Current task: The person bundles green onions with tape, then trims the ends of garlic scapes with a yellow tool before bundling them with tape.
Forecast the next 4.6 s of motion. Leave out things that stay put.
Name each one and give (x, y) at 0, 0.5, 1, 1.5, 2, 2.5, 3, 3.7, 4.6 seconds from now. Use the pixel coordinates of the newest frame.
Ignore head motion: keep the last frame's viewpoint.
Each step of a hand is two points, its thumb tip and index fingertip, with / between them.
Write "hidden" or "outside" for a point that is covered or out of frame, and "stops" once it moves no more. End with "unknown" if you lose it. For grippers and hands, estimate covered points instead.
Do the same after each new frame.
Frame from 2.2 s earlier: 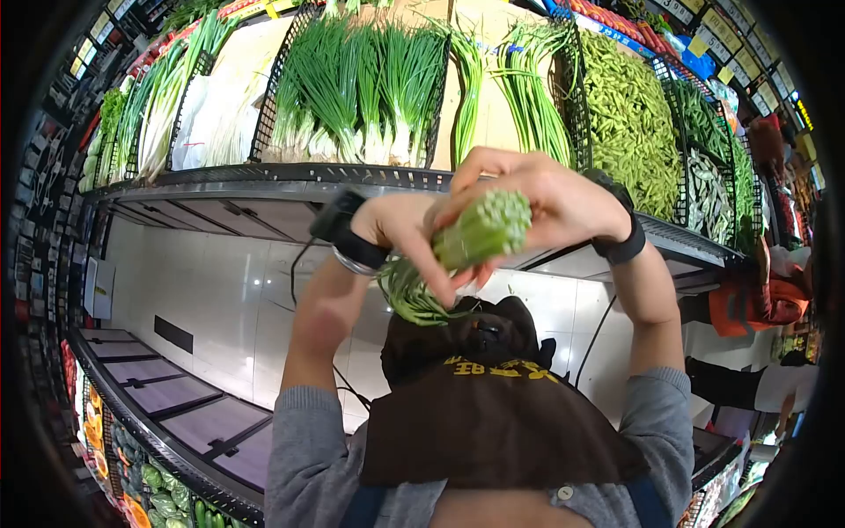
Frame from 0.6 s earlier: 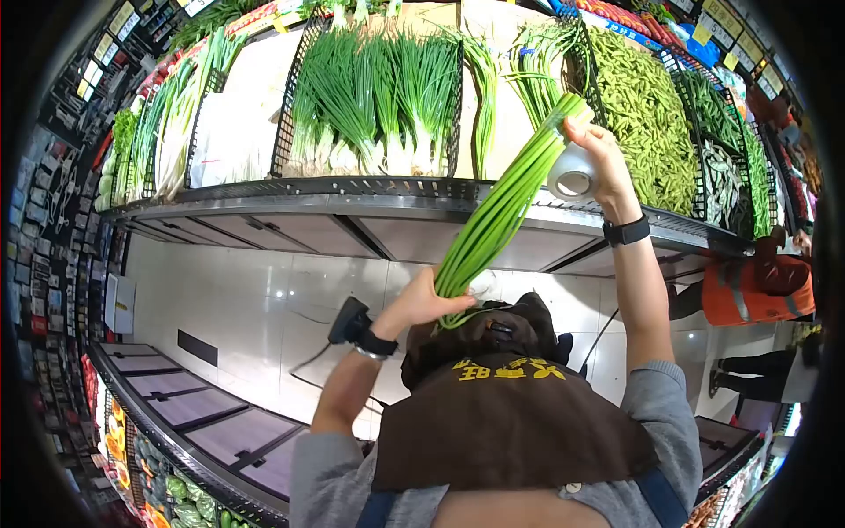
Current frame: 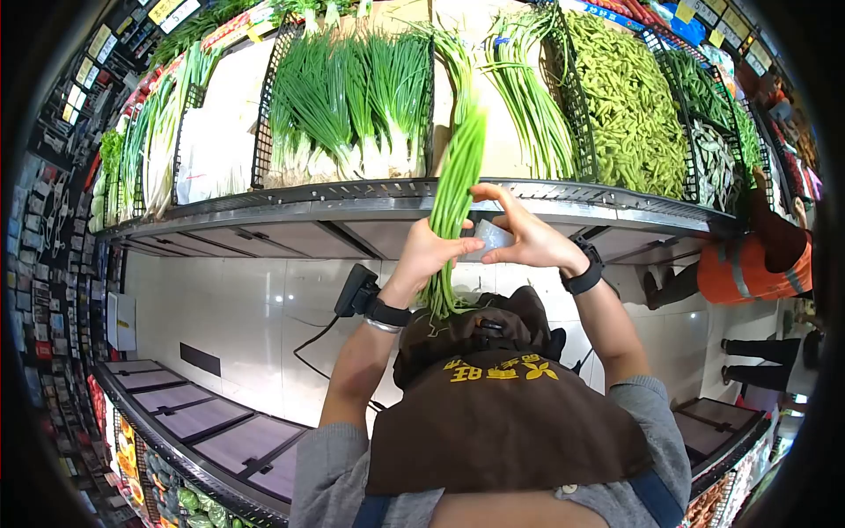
bunch of green garlic scapes: (456, 198) (467, 198) (459, 219) (449, 216) (440, 222) (477, 204) (490, 201) (510, 233) (414, 111)
roll of clear tape: (494, 239) (512, 270) (470, 257) (467, 254) (445, 290) (467, 276) (494, 258) hidden hidden
left hand: (479, 241)/(468, 227) (482, 238)/(480, 235) (450, 255)/(438, 228) (446, 246)/(438, 216) (413, 240)/(436, 266) (477, 255)/(472, 255) (459, 259)/(462, 274) (387, 328)/(400, 333) (385, 256)/(405, 200)
right hand: (486, 261)/(477, 188) (505, 257)/(504, 240) (455, 232)/(461, 218) (456, 233)/(462, 206) (437, 264)/(427, 266) (469, 231)/(479, 240) (479, 239)/(453, 217) (428, 290)/(385, 231) (519, 247)/(520, 249)

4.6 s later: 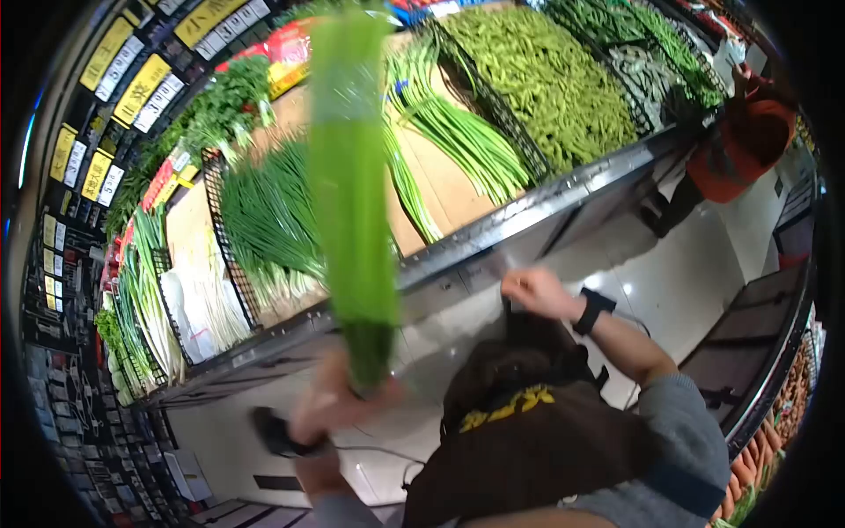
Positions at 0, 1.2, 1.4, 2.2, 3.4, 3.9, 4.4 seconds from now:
bunch of green garlic scapes: (354, 211) (378, 177) stops
bunch of green garlic scapes: hidden (445, 126) (445, 132) (448, 142) (518, 191) (567, 296) (562, 314)
left hand: (390, 384)/(382, 326) (461, 122)/(455, 128) (455, 128)/(454, 131) (448, 148)/(444, 148) (486, 217)/(483, 202) (516, 278)/(518, 241) (570, 296)/(563, 293)
right hand: (508, 288)/(511, 288) (461, 134)/(469, 120) (459, 136)/(466, 126) (463, 134)/(465, 120) (535, 317)/(522, 305) (561, 325)/(562, 318) (559, 351)/(561, 340)

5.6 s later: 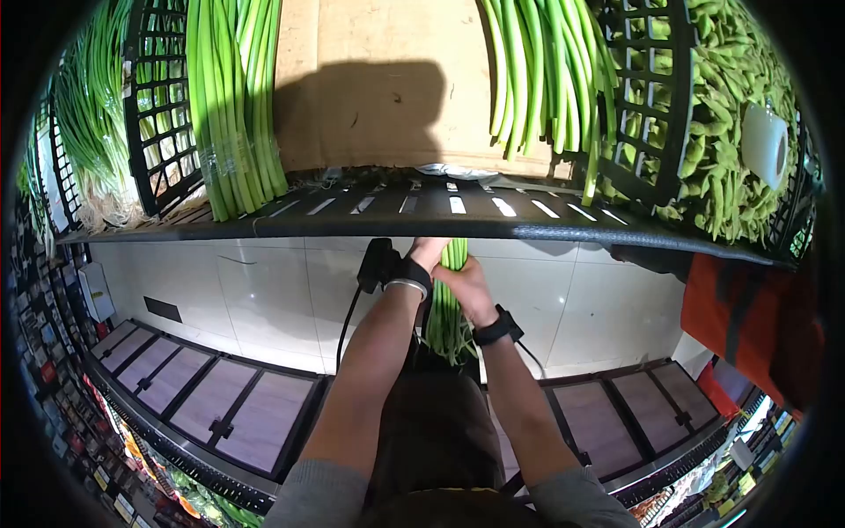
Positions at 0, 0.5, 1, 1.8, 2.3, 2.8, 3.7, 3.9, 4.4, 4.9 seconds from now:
roll of clear tape: (764, 145) (764, 145) (764, 145) (764, 145) (764, 145) (764, 145) (764, 145) (764, 145) (795, 154) (402, 484)
bunch of green garlic scapes: (449, 290) (454, 296) (450, 281) (461, 296) (465, 281) (454, 302) outside (277, 502) (227, 494) (262, 489)
left hand: (461, 230)/(463, 234) (472, 268)/(468, 266) (468, 235)/(455, 222) (488, 262)/(483, 257) (482, 226)/(478, 226) (482, 242)/(474, 248) (371, 526)/(370, 520) (313, 514)/(301, 504) (250, 490)/(251, 494) (319, 521)/(309, 488)
right hand: (434, 274)/(435, 269) (436, 333)/(438, 323) (432, 293)/(434, 281) (442, 304)/(442, 291) (442, 289)/(445, 281) (434, 300)/(435, 297) outside outside unknown

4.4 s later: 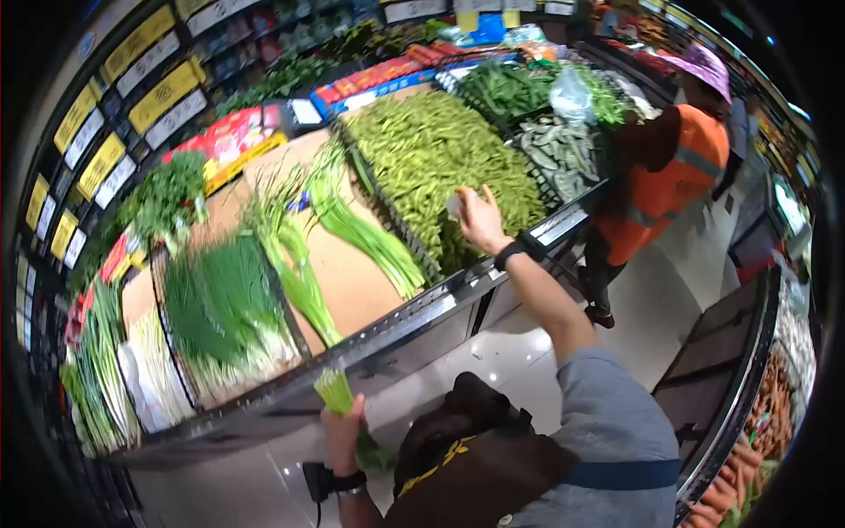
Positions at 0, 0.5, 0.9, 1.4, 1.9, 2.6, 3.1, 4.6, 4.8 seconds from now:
roll of clear tape: (457, 206) (401, 353) (408, 388) (397, 403) (372, 421) hidden hidden hidden (412, 406)
bunch of green garlic scapes: (349, 416) (363, 387) (344, 406) (346, 437) (318, 424) (353, 465) (335, 486) (423, 454) (349, 438)
left hand: (359, 395)/(360, 408) (379, 363)/(376, 360) (354, 392)/(345, 390) (363, 404)/(344, 386) (327, 416)/(315, 412) (369, 483)/(358, 446) (356, 504)/(360, 477) (351, 483)/(357, 450) (365, 440)/(363, 436)
right hand: (461, 217)/(458, 197) (402, 360)/(384, 336) (379, 381)/(383, 381) (364, 391)/(382, 395) (342, 425)/(344, 414) (362, 473)/(368, 445) (362, 490)/(328, 465) (381, 367)/(392, 360) (380, 410)/(367, 395)

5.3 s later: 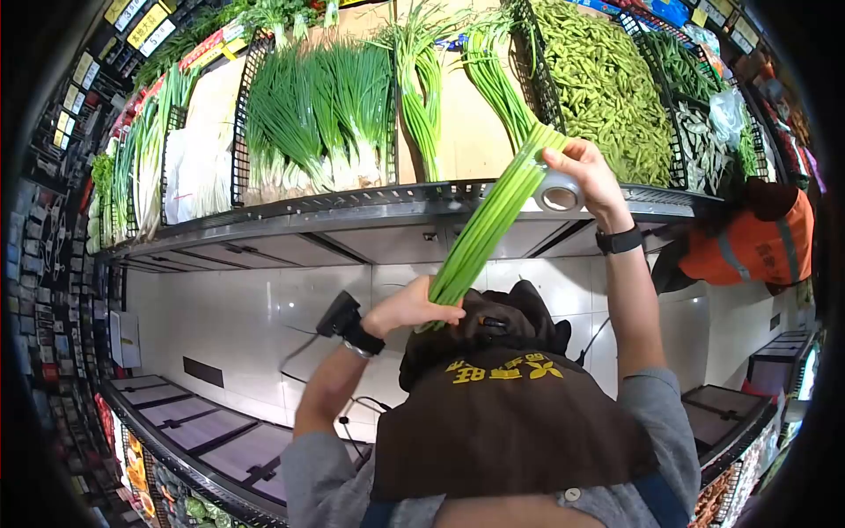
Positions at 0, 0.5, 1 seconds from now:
roll of clear tape: (560, 194) (507, 249) (531, 281)
bunch of green garlic scapes: (488, 227) (456, 213) (454, 201)
left hand: (465, 315)/(459, 308) (489, 249)/(477, 238) (469, 241)/(461, 240)
right hand: (544, 153)/(533, 150) (500, 270)/(497, 188) (515, 259)/(515, 274)

